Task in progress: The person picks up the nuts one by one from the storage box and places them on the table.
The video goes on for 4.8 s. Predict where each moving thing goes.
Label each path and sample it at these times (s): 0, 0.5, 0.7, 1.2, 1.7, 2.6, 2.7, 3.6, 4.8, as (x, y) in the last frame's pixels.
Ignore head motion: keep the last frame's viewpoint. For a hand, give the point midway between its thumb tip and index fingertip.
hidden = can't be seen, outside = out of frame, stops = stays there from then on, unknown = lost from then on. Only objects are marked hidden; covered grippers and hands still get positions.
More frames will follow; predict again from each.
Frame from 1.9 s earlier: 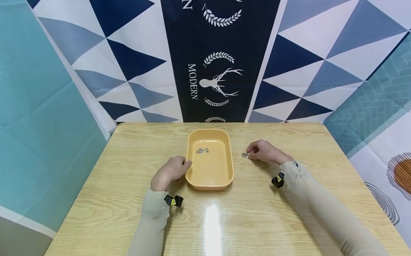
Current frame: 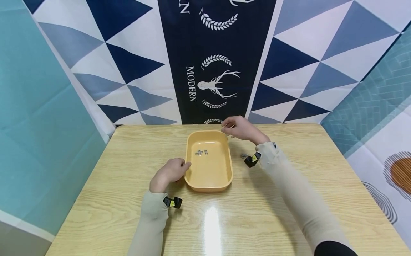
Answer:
small silver hex nut: (199, 154) (199, 154) (199, 154) (199, 154) (199, 154) (199, 153) (199, 153) (199, 154) (205, 146)
right hand: (228, 129) (219, 133) (216, 135) (209, 140) (207, 146) (207, 156) (207, 156) (206, 158) (213, 149)

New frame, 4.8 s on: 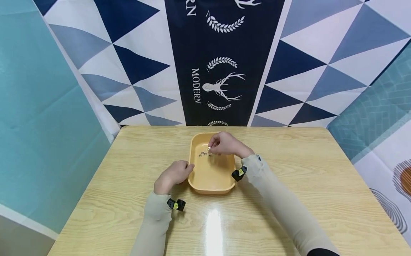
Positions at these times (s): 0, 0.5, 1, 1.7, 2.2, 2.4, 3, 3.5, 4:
small silver hex nut: (209, 148) (219, 144) (230, 142) (242, 144) (249, 148) (251, 151) (255, 155) (255, 158) (254, 159)
right hand: (217, 151) (227, 145) (237, 144) (249, 146) (256, 149) (258, 151) (262, 157) stops

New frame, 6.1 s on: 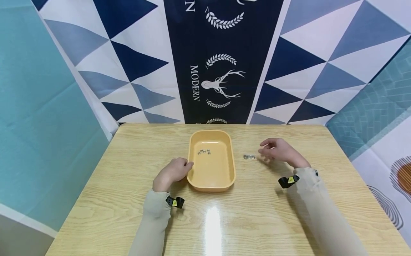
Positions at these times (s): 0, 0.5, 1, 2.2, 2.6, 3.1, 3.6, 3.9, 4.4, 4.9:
right hand: (266, 148) (259, 133) (245, 127) (220, 133) (215, 135) (213, 141) (215, 149) (217, 153) (217, 155) (217, 156)

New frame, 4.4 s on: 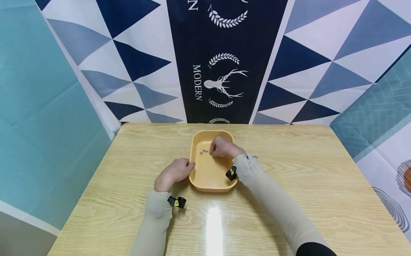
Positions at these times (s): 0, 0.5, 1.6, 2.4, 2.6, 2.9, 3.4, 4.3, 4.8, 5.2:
small silver hex nut: (211, 153) (211, 153) (211, 153) (208, 150) (211, 149) (214, 147) (220, 148) (232, 146) (241, 148) (247, 151)
right hand: (219, 155) (219, 156) (219, 155) (217, 152) (219, 151) (223, 149) (228, 149) (239, 148) (248, 149) (255, 153)

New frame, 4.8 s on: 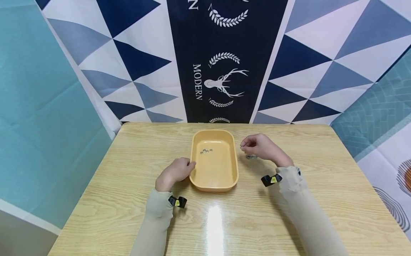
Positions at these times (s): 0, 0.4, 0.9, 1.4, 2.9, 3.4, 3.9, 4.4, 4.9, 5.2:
small silver hex nut: (241, 147) (247, 151) (256, 155) (262, 159) (259, 157) stops
right hand: (248, 148) (255, 153) (263, 157) (269, 160) stops

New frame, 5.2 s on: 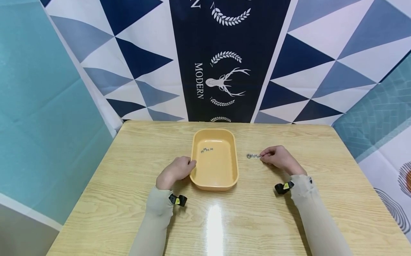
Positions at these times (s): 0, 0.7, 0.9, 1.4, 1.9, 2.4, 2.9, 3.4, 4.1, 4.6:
right hand: (267, 158) (269, 159) (269, 159) (266, 159) (263, 152) (255, 144) (243, 138) (234, 134) (228, 135) (222, 137)

